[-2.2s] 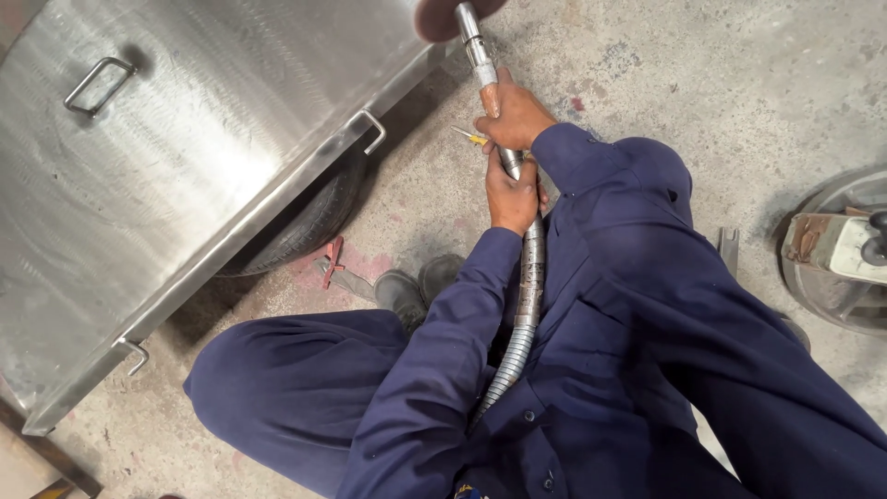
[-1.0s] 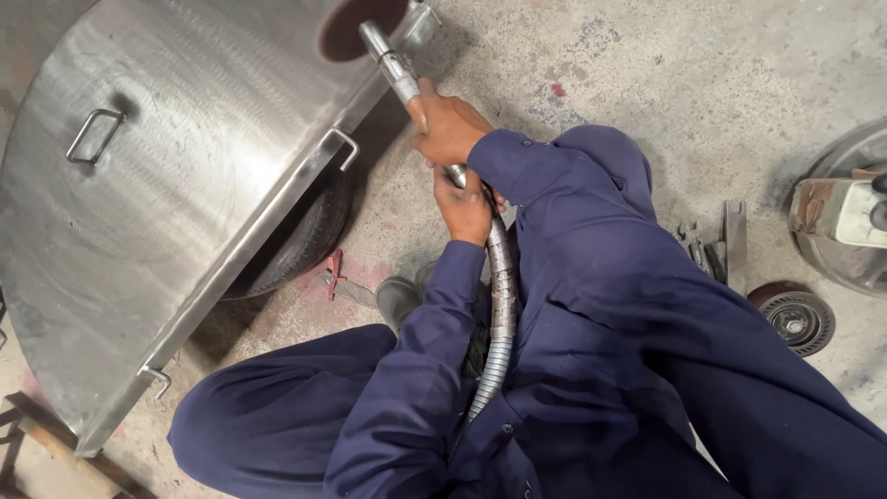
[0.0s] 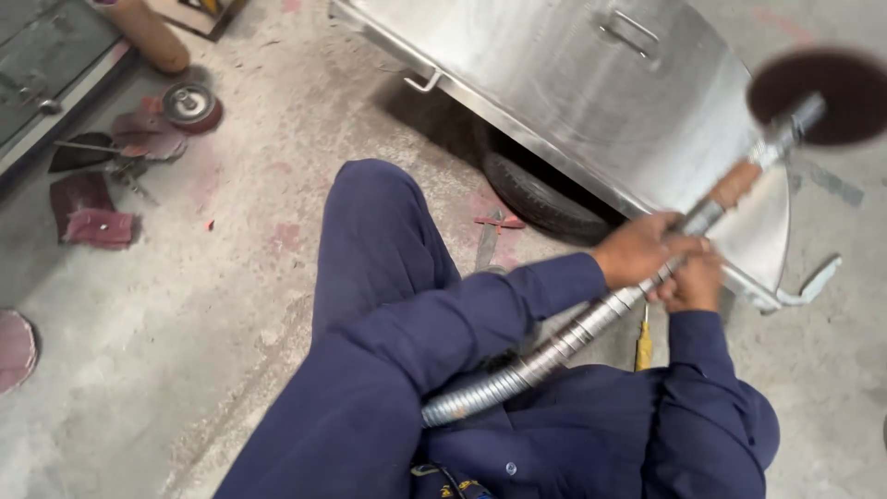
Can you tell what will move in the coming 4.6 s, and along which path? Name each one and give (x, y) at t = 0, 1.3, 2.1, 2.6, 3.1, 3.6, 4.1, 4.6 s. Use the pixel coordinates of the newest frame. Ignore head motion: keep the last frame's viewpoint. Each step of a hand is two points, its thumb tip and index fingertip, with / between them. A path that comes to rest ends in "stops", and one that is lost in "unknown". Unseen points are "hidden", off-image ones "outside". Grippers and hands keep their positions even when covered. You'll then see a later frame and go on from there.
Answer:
flexible-shaft grinder with abrasive disc: (697, 225) (330, 69) (294, 127) (327, 161) (323, 149) (328, 163) stops
left hand: (707, 244)/(695, 241) (319, 78)/(359, 74) (300, 130)/(308, 125) (339, 173)/(336, 160) (337, 146)/(328, 133) (337, 155)/(336, 147) (338, 158)/(342, 156) (338, 161)/(336, 153)
right hand: (694, 243)/(681, 241) (683, 190)/(682, 200) (397, 178)/(404, 171) (308, 98)/(317, 126) (317, 112)/(329, 114) (324, 123)/(343, 124) (328, 129)/(346, 126) (323, 125)/(339, 121)

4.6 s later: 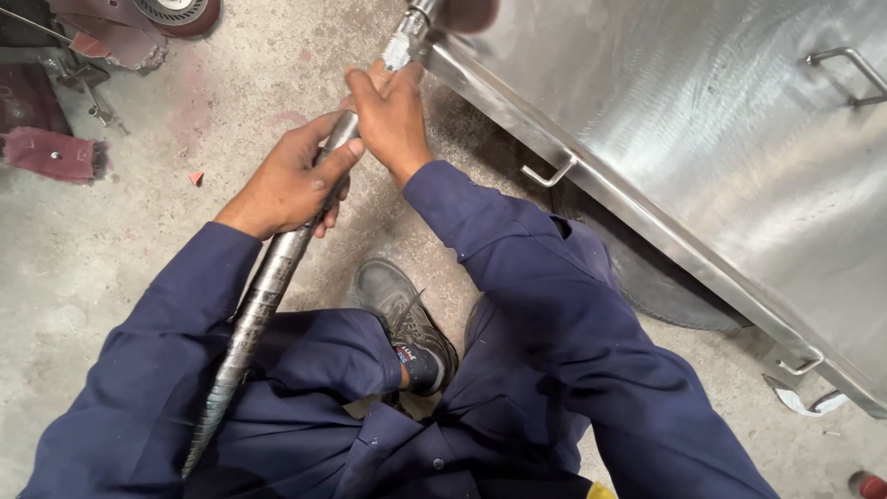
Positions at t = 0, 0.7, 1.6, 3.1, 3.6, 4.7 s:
flexible-shaft grinder with abrasive disc: (344, 133) (326, 139) (332, 137) (307, 117) (303, 118) (303, 126)
left hand: (360, 150)/(362, 121) (350, 165)/(346, 116) (347, 159)/(339, 102) (327, 127)/(319, 91) (327, 128)/(309, 94) (326, 129)/(314, 103)
right hand: (355, 72)/(380, 64) (369, 71)/(362, 63) (333, 99)/(336, 97) (307, 85)/(310, 75) (308, 82)/(305, 77) (316, 89)/(307, 83)

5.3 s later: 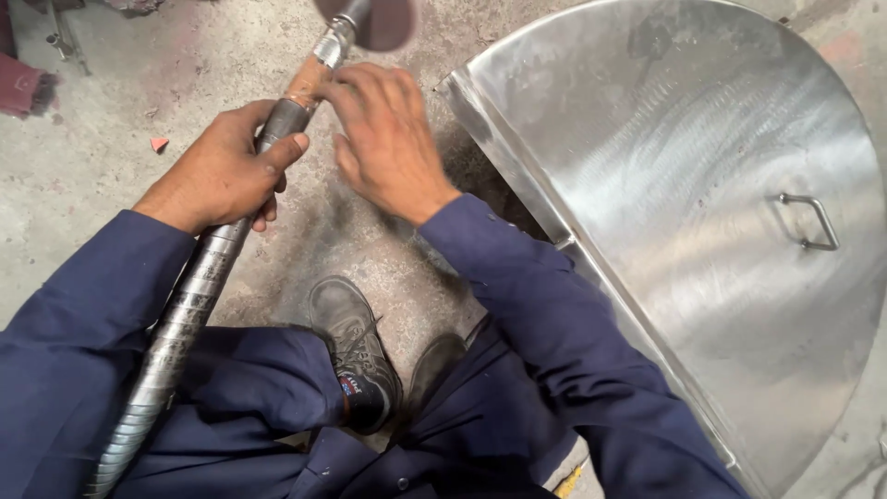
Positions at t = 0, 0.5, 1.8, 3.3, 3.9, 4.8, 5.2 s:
flexible-shaft grinder with abrasive disc: (284, 125) (239, 96) (203, 230) (225, 259) (233, 262) (235, 270) (240, 268)
semicircular stainless steel lid: (707, 238) (654, 222) (556, 262) stops
left hand: (308, 141)/(300, 125) (262, 123)/(255, 94) (198, 255)/(204, 195) (202, 274)/(240, 238) (216, 282)/(244, 232) (225, 293)/(250, 242) (231, 288)/(251, 239)
right hand: (338, 131)/(326, 79) (499, 190)/(501, 145) (233, 210)/(224, 190) (228, 226)/(254, 220) (238, 232)/(265, 226) (244, 239)/(271, 234) (251, 238)/(271, 231)

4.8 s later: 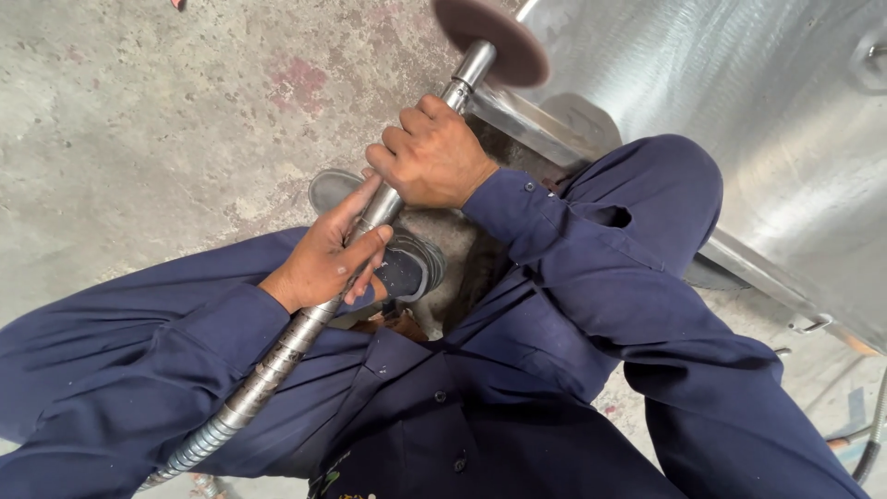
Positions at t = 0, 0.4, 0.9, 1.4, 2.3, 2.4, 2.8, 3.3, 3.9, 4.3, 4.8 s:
flexible-shaft grinder with abrasive disc: (381, 208) (384, 204) (389, 214) (386, 209) (386, 201) (386, 199) (392, 188) (386, 193) (391, 196) stops
left hand: (386, 236)/(380, 173) (390, 231)/(379, 169) (395, 246)/(392, 182) (391, 235)/(387, 172) (401, 225)/(391, 166) (399, 223)/(388, 162) (404, 208)/(395, 147) (395, 212)/(388, 150) (406, 216)/(393, 154) stops
right hand: (376, 171)/(402, 160) (380, 167)/(400, 155) (381, 175)/(406, 163) (381, 176)/(400, 158) (387, 165)/(392, 151) (390, 161)/(398, 148) (406, 151)/(419, 151) (404, 154)/(421, 158) (413, 154)/(428, 159) stops

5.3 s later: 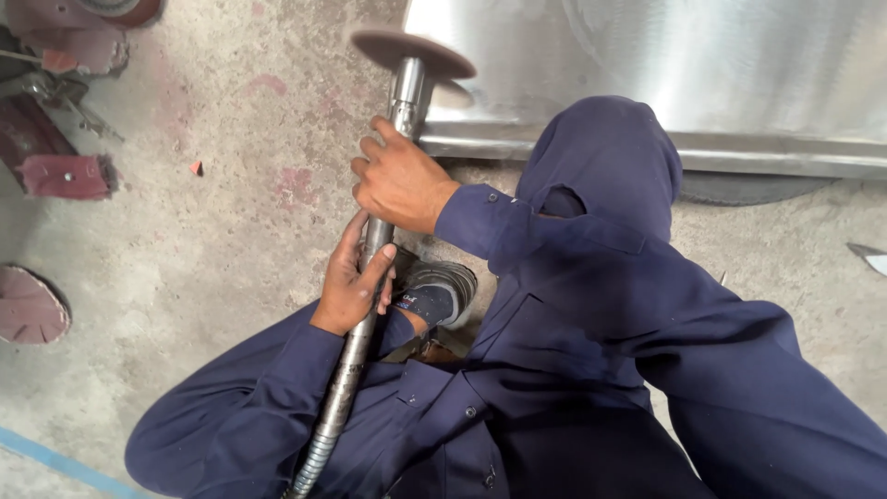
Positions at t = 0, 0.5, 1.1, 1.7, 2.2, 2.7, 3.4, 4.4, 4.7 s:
flexible-shaft grinder with abrasive disc: (378, 236) (355, 218) (384, 196) (387, 189) (391, 205) (389, 200) (374, 196) (380, 215) (374, 208)
left hand: (391, 249)/(369, 205) (371, 233)/(349, 181) (399, 227)/(378, 168) (400, 215)/(377, 163) (409, 229)/(375, 179) (400, 228)/(367, 175) (387, 229)/(353, 174) (401, 235)/(365, 187) (393, 227)/(363, 181)
right hand: (379, 197)/(390, 191) (353, 179)/(331, 154) (413, 141)/(421, 113) (364, 120)/(393, 125) (371, 130)/(397, 138) (375, 118)/(400, 125) (353, 112)/(389, 124) (356, 129)/(382, 140) (357, 127)/(391, 143)

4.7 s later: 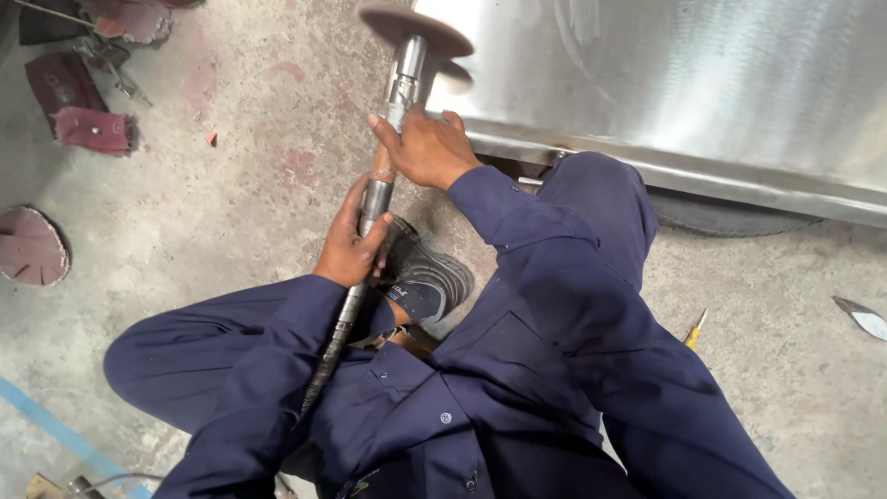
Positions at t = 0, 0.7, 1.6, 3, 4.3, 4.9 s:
flexible-shaft grinder with abrasive disc: (376, 200) (368, 196) (370, 192) (402, 196) (369, 195) (369, 190)
left hand: (390, 220)/(370, 173) (382, 217)/(365, 169) (381, 215)/(363, 168) (408, 219)/(395, 171) (380, 217)/(358, 173) (378, 212)/(361, 171)
right hand: (372, 122)/(402, 143) (363, 121)/(403, 149) (365, 118)/(405, 144) (407, 118)/(440, 145) (362, 115)/(388, 134) (362, 114)/(389, 128)

